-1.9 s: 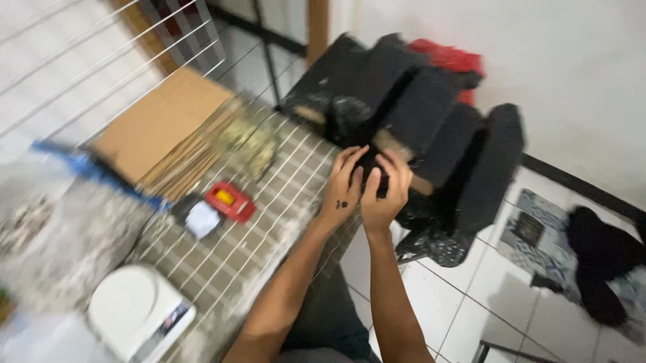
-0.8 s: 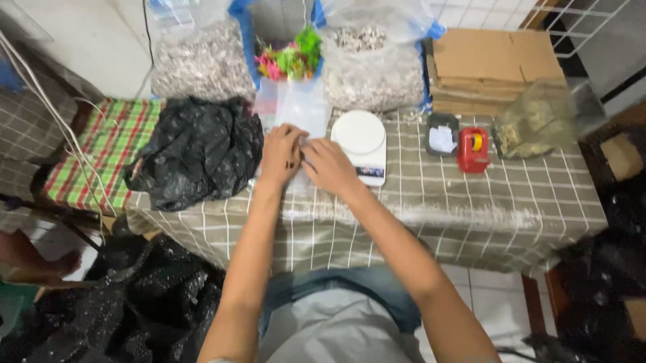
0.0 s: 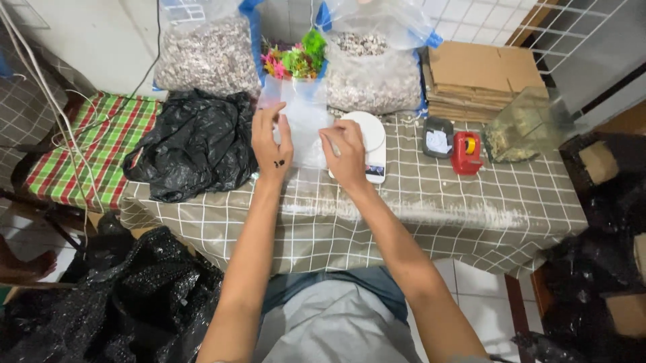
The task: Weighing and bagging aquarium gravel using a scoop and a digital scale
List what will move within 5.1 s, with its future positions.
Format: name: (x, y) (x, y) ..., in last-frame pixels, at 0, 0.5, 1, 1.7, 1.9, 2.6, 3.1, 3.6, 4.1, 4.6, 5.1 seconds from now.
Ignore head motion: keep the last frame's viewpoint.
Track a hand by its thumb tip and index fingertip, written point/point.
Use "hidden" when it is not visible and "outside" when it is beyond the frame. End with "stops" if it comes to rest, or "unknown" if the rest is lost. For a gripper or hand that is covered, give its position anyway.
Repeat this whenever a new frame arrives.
small clear plastic bag: (303, 126) (286, 95) (310, 109) (296, 86) (306, 85) (307, 92) (302, 110) (301, 114) (309, 118) (305, 115) (311, 106)
left hand: (280, 115)/(285, 102) (289, 123)/(292, 111) (299, 131)/(288, 100) (297, 120)/(285, 101) (305, 125)/(281, 104) (308, 127)/(308, 119) (285, 124)/(284, 126) (292, 124)/(295, 123) (302, 128)/(306, 126) (294, 121)/(294, 124) (295, 129)/(287, 116)
right hand: (321, 134)/(320, 131) (329, 102)/(332, 89) (327, 121)/(346, 85) (312, 135)/(327, 98) (342, 116)/(363, 90) (318, 139)/(322, 108) (313, 139)/(310, 128) (311, 135)/(306, 133) (323, 132)/(325, 115) (319, 123)/(319, 120) (311, 137)/(310, 134)

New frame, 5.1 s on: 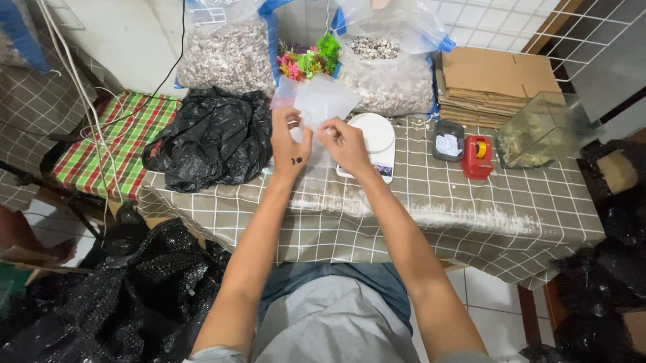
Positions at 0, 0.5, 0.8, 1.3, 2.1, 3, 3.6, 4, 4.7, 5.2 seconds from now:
small clear plastic bag: (321, 103) (321, 109) (317, 118) (316, 116) (316, 116) (317, 124) (322, 119) (328, 96) outside (357, 46)
pale pink plastic scoop: (381, 4) (381, 4) (381, 4) (381, 4) (381, 4) (381, 4) (381, 4) (381, 4) (381, 4) outside
left hand: (305, 126)/(298, 112) (302, 125)/(295, 107) (311, 137)/(313, 126) (307, 127)/(300, 109) (298, 122)/(299, 119) (310, 128)/(317, 128) (320, 133)/(326, 128) (329, 117)/(327, 113) outside (351, 46)/(353, 46)
right hand: (321, 134)/(320, 131) (319, 129)/(317, 131) (327, 127)/(322, 125) (316, 138)/(321, 123) (320, 134)/(331, 120) (325, 132)/(320, 124) (340, 123)/(335, 128) (333, 116)/(340, 109) (365, 17)/(368, 4) outside

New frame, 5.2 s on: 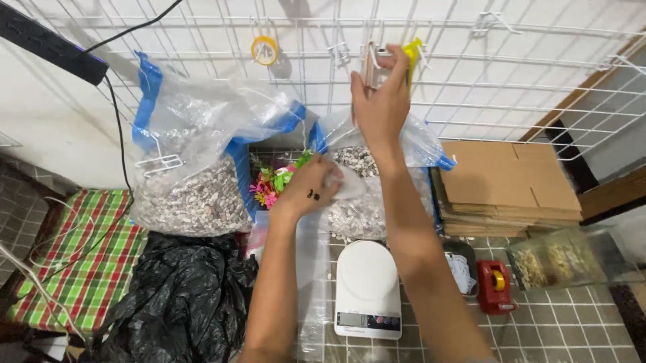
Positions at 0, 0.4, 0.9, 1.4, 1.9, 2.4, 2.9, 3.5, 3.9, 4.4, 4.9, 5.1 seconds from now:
small clear plastic bag: (345, 184) (341, 173) (340, 160) (343, 157) (344, 157) (352, 158) (353, 156) (340, 150) (338, 153) (350, 157) stops
pale pink plastic scoop: (371, 73) (386, 85) (393, 149) (370, 153) (380, 147) (380, 143) (370, 138) (405, 152) (382, 148) (379, 148) (379, 144) (366, 144)
left hand: (338, 186)/(339, 181) (330, 172)/(335, 176) (333, 151)/(330, 156) (339, 154)/(341, 144) (337, 152)/(342, 144) (350, 153)/(356, 140) (344, 151)/(348, 136) (330, 150)/(336, 135) (324, 152)/(335, 138) (344, 158)/(349, 141) (348, 155)/(355, 138) (349, 155)/(356, 136)
right hand: (355, 75)/(387, 50) (383, 70)/(398, 54) (407, 134)/(421, 139) (387, 156)/(391, 158) (401, 148)/(404, 153) (399, 143)/(414, 154) (382, 144)/(400, 150) (412, 152)/(434, 157) (394, 149)/(401, 155) (399, 151)/(404, 156) (398, 147)/(411, 154) (384, 149)/(400, 156)

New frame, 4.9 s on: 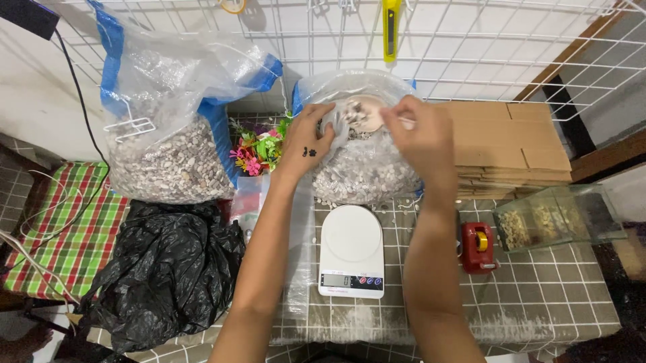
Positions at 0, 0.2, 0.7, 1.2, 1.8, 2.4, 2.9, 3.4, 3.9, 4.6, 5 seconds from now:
small clear plastic bag: (336, 129) (334, 128) (332, 123) (319, 123) (319, 123) (324, 125) (329, 124) (334, 131) (331, 125) (331, 125) (337, 120)
pale pink plastic scoop: (367, 114) (354, 115) (360, 96) (396, 107) (374, 111) (357, 124) (381, 116) (364, 119) (349, 115) (368, 107) (353, 107)
left hand: (327, 124)/(335, 106) (329, 124)/(335, 104) (323, 125)/(330, 104) (302, 123)/(317, 105) (300, 121)/(312, 104) (308, 124)/(320, 107) (315, 126)/(326, 106) (327, 127)/(335, 105) (321, 126)/(329, 103) (315, 124)/(326, 105) (348, 151)/(343, 132)
right hand: (375, 111)/(389, 118) (362, 115)/(379, 121) (364, 106)/(373, 107) (408, 111)/(417, 113) (382, 110)/(392, 111) (368, 120)/(374, 122) (396, 113)/(402, 121) (374, 115)/(389, 121) (358, 118)/(371, 122) (370, 107)/(383, 109) (357, 110)/(366, 106)

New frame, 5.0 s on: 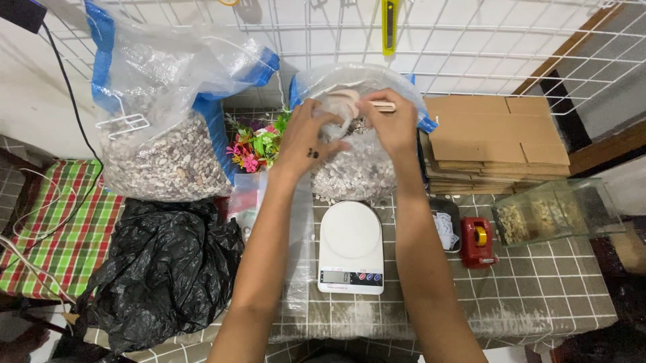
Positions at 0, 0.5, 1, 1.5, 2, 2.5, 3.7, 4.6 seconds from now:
small clear plastic bag: (335, 116) (312, 120) (320, 127) (333, 132) (330, 120) (327, 120) (337, 143) (330, 139)
pale pink plastic scoop: (351, 103) (365, 129) (362, 124) (359, 125) (373, 95) (377, 97) hidden (361, 123)
left hand: (347, 147)/(341, 128) (320, 105)/(317, 109) (326, 127)/(319, 127) (325, 115)/(328, 114) (322, 117)/(325, 98) (313, 115)/(321, 96) (345, 145)/(348, 132) (327, 130)/(339, 123)
right hand: (356, 105)/(364, 101) (378, 92)/(377, 96) (379, 91)/(381, 97) (377, 98)/(376, 103) (409, 75)/(411, 77) (396, 80)/(401, 82) (381, 82)/(388, 80) (385, 107)/(395, 102)

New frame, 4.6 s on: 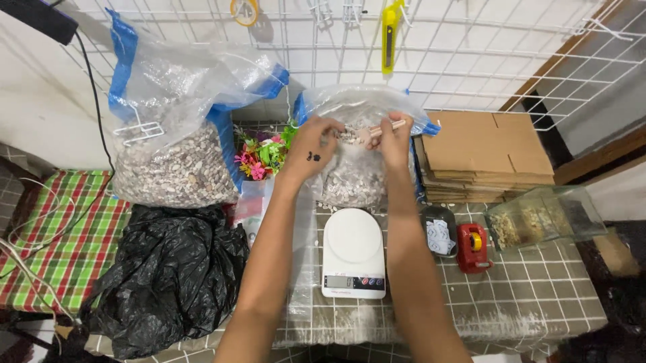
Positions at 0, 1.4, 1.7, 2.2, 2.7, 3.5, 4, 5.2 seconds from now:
small clear plastic bag: (335, 146) (335, 142) (333, 140) (333, 142) (332, 140) (334, 132) (311, 144) (334, 134)
pale pink plastic scoop: (361, 134) (375, 117) (368, 118) (366, 119) (361, 117) (370, 123) (349, 129) (395, 127)
left hand: (333, 138)/(344, 131) (336, 120)/(336, 110) (327, 116)/(330, 108) (321, 122)/(334, 121) (323, 123)/(333, 114) (320, 124)/(333, 104) (301, 114)/(314, 108) (317, 116)/(326, 121)
right hand: (385, 119)/(393, 115) (414, 98)/(419, 98) (406, 101)/(409, 99) (399, 101)/(400, 101) (390, 103)/(392, 102) (395, 108)/(400, 109) (373, 109)/(374, 110) (416, 101)/(419, 103)

